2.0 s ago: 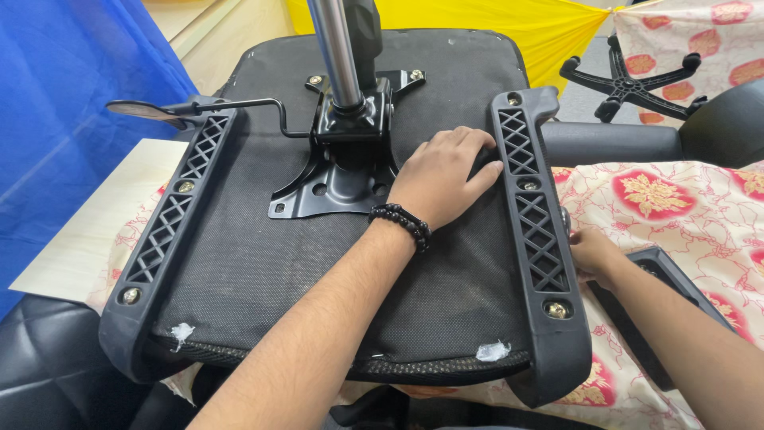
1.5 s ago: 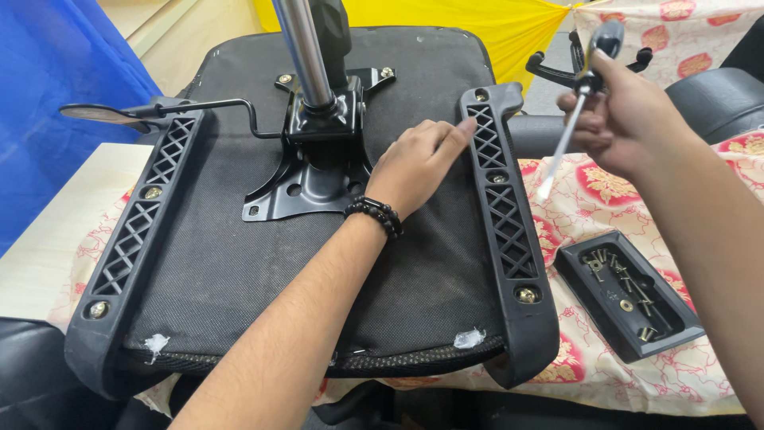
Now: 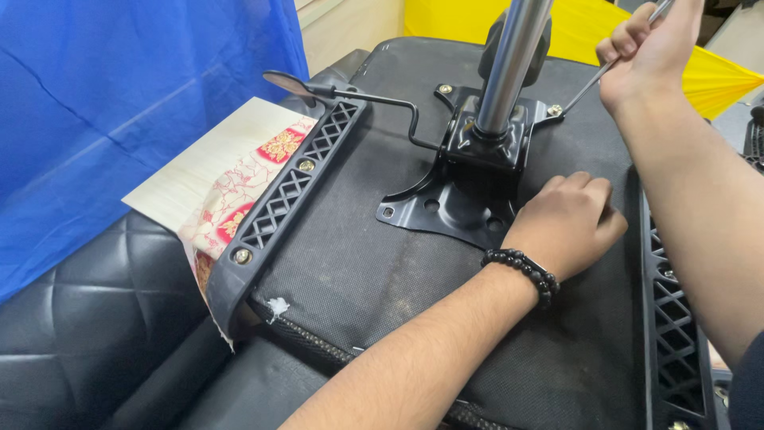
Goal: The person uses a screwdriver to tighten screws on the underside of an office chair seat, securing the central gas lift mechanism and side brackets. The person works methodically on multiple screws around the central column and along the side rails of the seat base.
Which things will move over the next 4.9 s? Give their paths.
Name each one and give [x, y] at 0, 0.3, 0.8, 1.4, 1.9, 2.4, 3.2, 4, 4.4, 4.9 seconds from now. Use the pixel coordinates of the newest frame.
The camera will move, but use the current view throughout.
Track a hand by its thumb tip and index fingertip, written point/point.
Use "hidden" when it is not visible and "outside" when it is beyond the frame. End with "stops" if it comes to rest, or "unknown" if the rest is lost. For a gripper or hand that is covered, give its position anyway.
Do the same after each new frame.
long black-handled screwdriver: [654, 17] [655, 15] [671, 6] [655, 1] outside [638, 2] [643, 6] [642, 4] [646, 1] outside
left hand: [620, 213]/[601, 205] [626, 218]/[604, 209] [626, 217]/[606, 207] [621, 223]/[609, 207] [620, 226]/[606, 212] [623, 228]/[604, 212] [647, 134]/[634, 100] [626, 34]/[609, 45] [623, 36]/[605, 43] [596, 67]/[593, 64]
right hand: outside/[657, 31] [658, 6]/[651, 12] [649, 25]/[647, 20] [637, 21]/[633, 20] [614, 34]/[614, 34] [585, 57]/[595, 63] [579, 85]/[577, 78] [608, 74]/[605, 58] outside outside

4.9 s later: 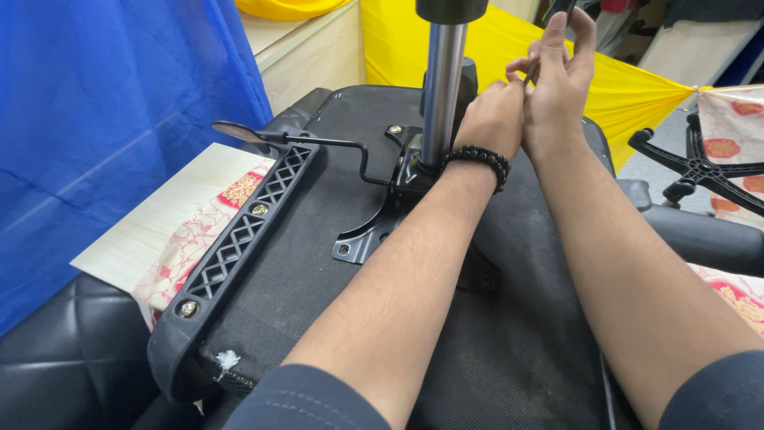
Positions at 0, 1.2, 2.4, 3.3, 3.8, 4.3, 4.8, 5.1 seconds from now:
long black-handled screwdriver: [548, 30] [548, 26] [571, 29] [557, 33] [541, 17] [550, 28] [557, 19] [534, 17]
left hand: [520, 92]/[518, 89] [516, 174]/[512, 168] [523, 182]/[515, 177] [526, 186]/[519, 176] stops
right hand: [558, 21]/[556, 11] [570, 13]/[558, 12] [602, 9]/[578, 10] outside/[559, 11] outside/[537, 12] outside/[555, 10] outside/[547, 6] outside/[533, 8]

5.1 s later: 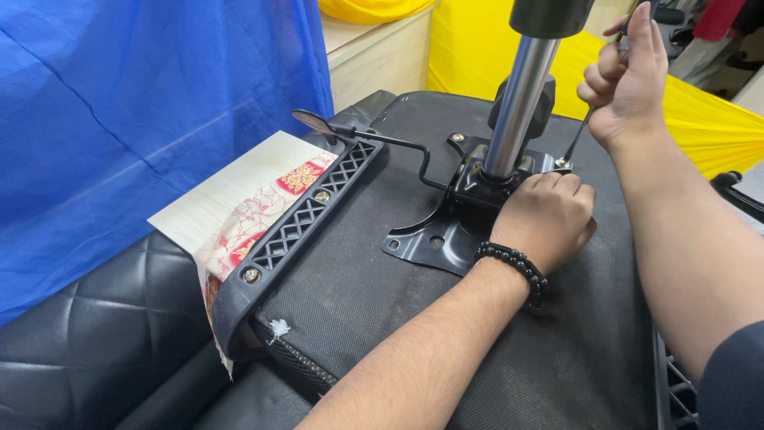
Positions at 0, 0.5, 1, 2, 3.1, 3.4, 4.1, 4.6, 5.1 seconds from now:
long black-handled screwdriver: [621, 50] [635, 65] [632, 63] [620, 61] [644, 56] [673, 59] [658, 61] [669, 54] [665, 63]
left hand: [588, 217]/[578, 207] [585, 218]/[578, 205] [585, 221]/[572, 213] [578, 209]/[574, 211] [557, 231]/[548, 223] [557, 232]/[553, 217] [570, 277]/[565, 244] [575, 287]/[571, 248] [571, 284]/[567, 245]
right hand: [650, 12]/[620, 41] [667, 24]/[647, 43] [660, 29]/[658, 24] [644, 18]/[637, 35] [651, 24]/[646, 39] [663, 35]/[659, 66] [653, 32]/[694, 68] [649, 47]/[703, 56] [654, 46]/[697, 71]

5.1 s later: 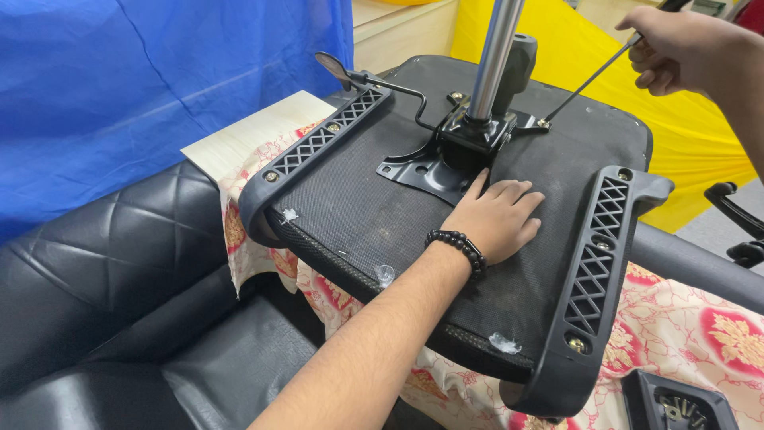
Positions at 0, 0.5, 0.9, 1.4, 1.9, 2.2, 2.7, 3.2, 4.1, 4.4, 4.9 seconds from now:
long black-handled screwdriver: [636, 38] [635, 43] [642, 45] [648, 58] [619, 61] [648, 90] [669, 134] [664, 140] [697, 135] [693, 141] [690, 146]
black office chair with gas lift: [449, 189] [459, 193] [464, 193] [465, 192] [467, 191] [463, 193] [464, 194] [464, 194] [464, 194] [460, 191] [451, 189]
left hand: [535, 223]/[537, 192] [548, 237]/[541, 200] [549, 241]/[544, 203] [550, 240]/[546, 204] [581, 226]/[548, 203] [569, 228]/[549, 201] [573, 161]/[569, 146] [581, 134]/[567, 133] [547, 140]/[527, 147] [513, 129]/[467, 111] [498, 117]/[467, 108]
right hand: [629, 23]/[659, 45] [619, 35]/[659, 42] [621, 49]/[663, 57] [645, 32]/[636, 51] [628, 35]/[621, 50] [658, 65]/[646, 84] [665, 113]/[650, 125] [667, 120]/[661, 125] [733, 145]/[753, 143] [726, 151]/[745, 159] [724, 166]/[727, 159]

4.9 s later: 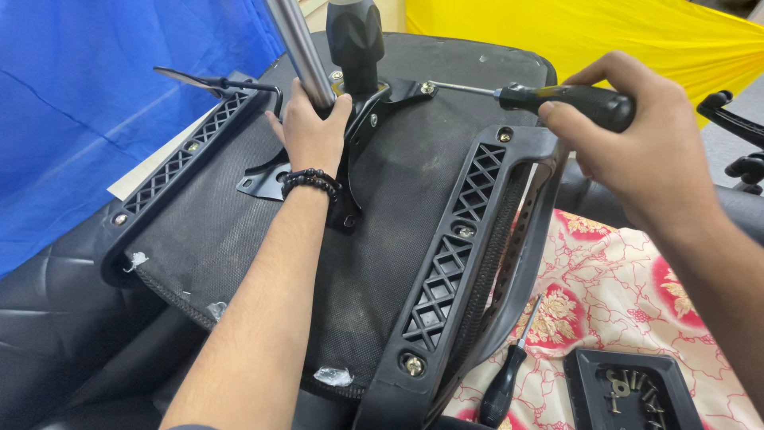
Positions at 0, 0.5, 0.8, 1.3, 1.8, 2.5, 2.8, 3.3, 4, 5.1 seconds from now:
long black-handled screwdriver: [516, 97] [521, 91] [539, 89] [550, 92] [544, 81] [535, 92] [549, 87] [550, 104] [552, 96] [620, 240]
left hand: [348, 94]/[318, 89] [337, 89]/[328, 91] [341, 93]/[329, 97] [341, 92]/[329, 98] [340, 88]/[324, 95] [334, 82]/[332, 93] [333, 82]/[333, 93] [334, 81]/[335, 93] [334, 76]/[338, 89] [338, 84]/[326, 80]
right hand: [550, 116]/[565, 104] [561, 104]/[567, 85] [592, 103]/[592, 85] [603, 105]/[591, 91] [580, 88]/[572, 56] [573, 116]/[547, 84] [600, 109]/[552, 78] [566, 126]/[546, 89] [584, 117]/[561, 84] [623, 255]/[639, 264]

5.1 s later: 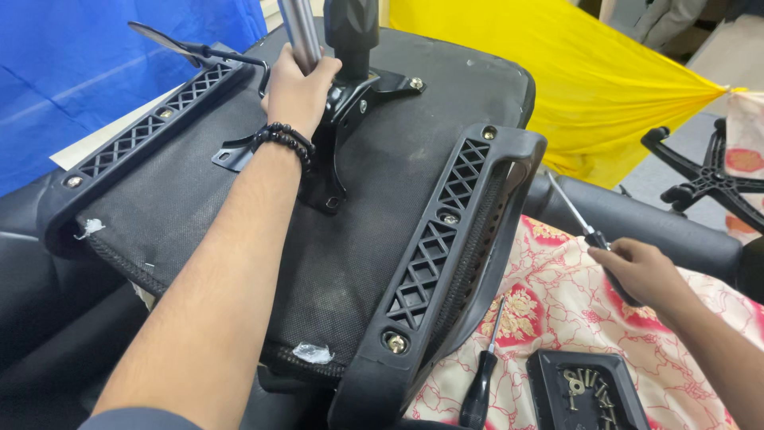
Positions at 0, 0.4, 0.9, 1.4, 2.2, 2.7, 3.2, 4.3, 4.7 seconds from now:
long black-handled screwdriver: [593, 238] [543, 288] [515, 307] stops
black office chair with gas lift: [304, 164] [326, 161] [252, 169] [322, 154] [323, 160] [313, 177] [306, 177] [301, 181] [305, 184]
short black-handled screwdriver: [487, 360] [487, 360] [487, 360] [487, 360] [487, 360] [487, 360] [487, 360] [483, 366] [524, 237]
left hand: [337, 60]/[323, 55] [261, 165]/[254, 148] [90, 267]/[41, 256] [147, 253]/[152, 253] [140, 240]/[157, 237] [154, 242]/[169, 237] [150, 244]/[171, 241] [133, 241]/[125, 241] [174, 178]/[145, 164]
right hand: [593, 253]/[606, 262] [541, 294]/[550, 291] [551, 229]/[544, 226] [474, 176]/[459, 179] [549, 113]/[552, 120] [427, 98]/[447, 94] [428, 99]/[436, 88] [517, 367]/[482, 354] [538, 259]/[506, 237]

